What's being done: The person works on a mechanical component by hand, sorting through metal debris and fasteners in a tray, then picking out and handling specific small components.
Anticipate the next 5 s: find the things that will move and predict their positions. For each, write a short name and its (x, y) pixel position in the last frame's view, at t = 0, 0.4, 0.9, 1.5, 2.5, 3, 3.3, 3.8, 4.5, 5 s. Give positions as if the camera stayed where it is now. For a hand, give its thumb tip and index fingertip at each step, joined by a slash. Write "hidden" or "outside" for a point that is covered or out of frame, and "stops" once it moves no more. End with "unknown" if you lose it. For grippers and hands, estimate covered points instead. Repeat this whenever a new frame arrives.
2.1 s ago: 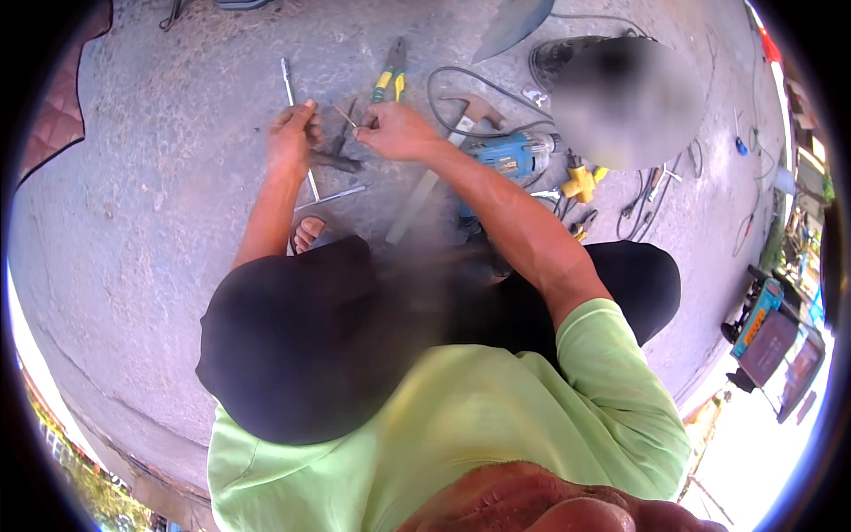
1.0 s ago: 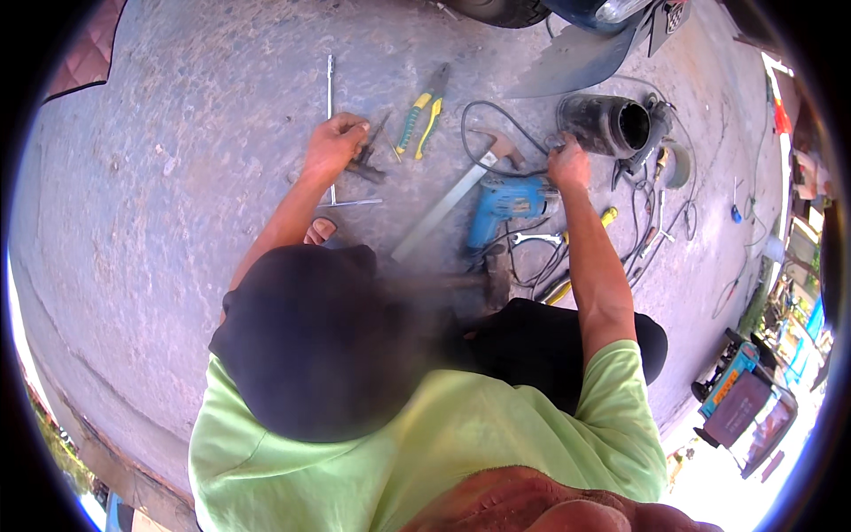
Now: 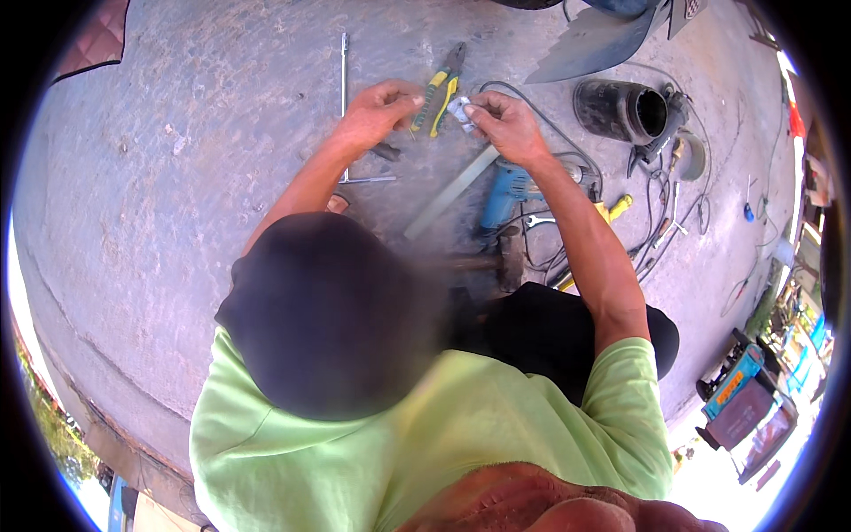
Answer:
small silver metal bracket: (460, 112) (432, 94) (433, 84) (434, 81) hidden hidden hidden hidden hidden hidden
left hand: (418, 99)/(421, 98) (413, 91)/(417, 90) (405, 76)/(416, 78) (404, 74)/(416, 73) outside outside outside outside outside outside
right hand: (468, 110)/(463, 111) (455, 104)/(444, 102) (449, 99)/(442, 104) (458, 82)/(443, 93) (573, 15)/(563, 5) (610, 6)/outside (602, 2)/outside outside outside outside

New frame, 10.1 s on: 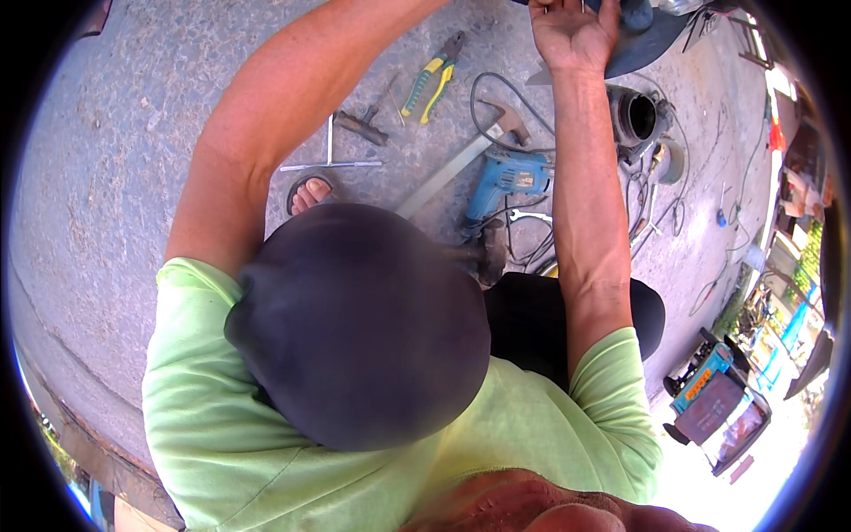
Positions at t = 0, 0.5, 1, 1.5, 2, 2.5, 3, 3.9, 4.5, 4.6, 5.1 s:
small silver metal bracket: hidden (467, 19) (437, 141) stops
left hand: outside (450, 11)/(456, 15) (408, 119)/(410, 112) (312, 81)/(311, 81) (375, 110)/(378, 100) (349, 107)/(352, 96) (325, 107)/(326, 100) outside outside outside outside
right hand: outside outside outside outside outside outside outside (588, 2)/outside (593, 6)/outside (589, 4)/outside (576, 5)/outside

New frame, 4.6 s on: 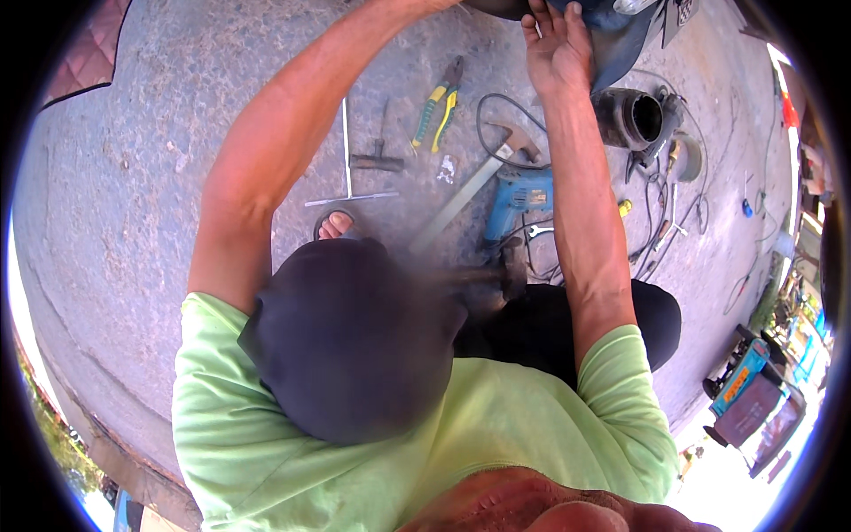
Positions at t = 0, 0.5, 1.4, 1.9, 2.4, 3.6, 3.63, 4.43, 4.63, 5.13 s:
long thin screw: (539, 29) (527, 35) (521, 37) (523, 41) hidden hidden hidden (500, 72) (465, 106) (496, 126)
left hand: outside outside outside outside outside outside outside outside (443, 111)/(436, 82) (436, 120)/(441, 89)
right hand: (574, 11)/(559, 1) (562, 14)/(545, 5) (554, 13)/(537, 6) (558, 12)/(529, 4) (564, 11)/(538, 3) (578, 8)/outside (577, 7)/outside (518, 47)/(510, 41) (470, 112)/(474, 101) (504, 161)/(500, 148)

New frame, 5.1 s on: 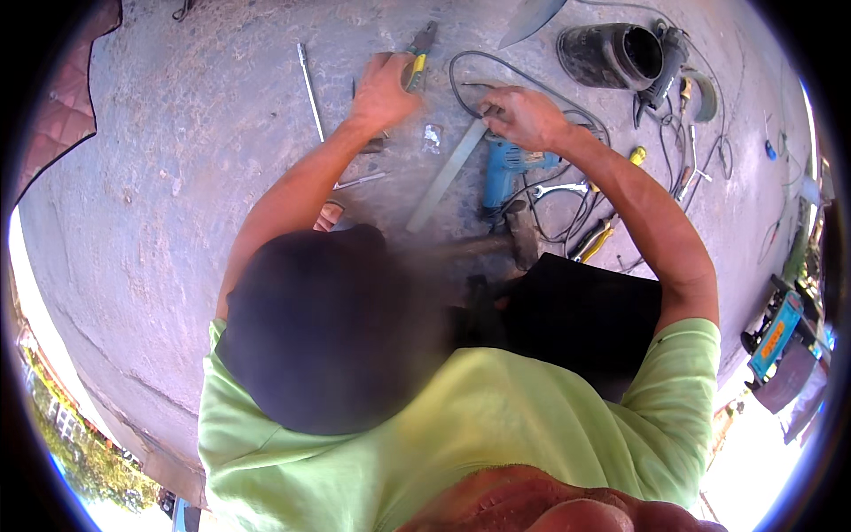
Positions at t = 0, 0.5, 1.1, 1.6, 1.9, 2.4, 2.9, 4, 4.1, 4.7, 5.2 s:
green and yellow pliers: (414, 65) (416, 121) (418, 184) stops
left hand: (413, 91)/(412, 57) (411, 129)/(421, 107) (396, 197)/(409, 166) (378, 196)/(386, 169) (368, 190)/(377, 168) (358, 108)/(358, 95) (306, 163)/(306, 156) (288, 174)/(287, 167) (287, 173)/(287, 167) stops
right hand: (492, 121)/(487, 108) (573, 147)/(567, 132) (620, 155)/(616, 144) (616, 209)/(618, 200) (599, 226)/(602, 216) (610, 223)/(612, 214) (670, 155)/(672, 152) (667, 147)/(667, 149) (669, 150)/(668, 152) (680, 158)/(678, 156) (672, 150)/(669, 149)

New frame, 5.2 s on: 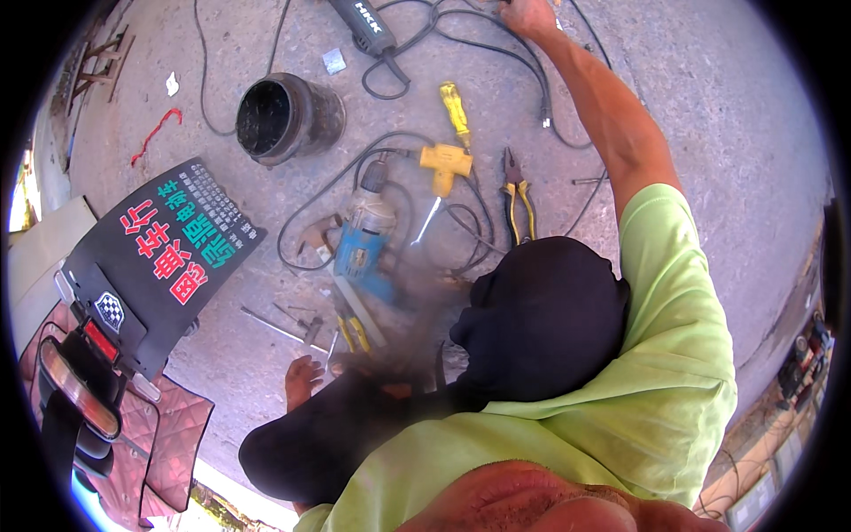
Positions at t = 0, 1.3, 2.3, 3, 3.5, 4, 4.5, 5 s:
left hand: (308, 365)/(309, 357) (298, 340)/(301, 332) (274, 508)/(279, 501) outside/(285, 531) unknown
right hand: (499, 3)/(502, 3) (336, 128)/(349, 125) outside/(445, 531) unknown

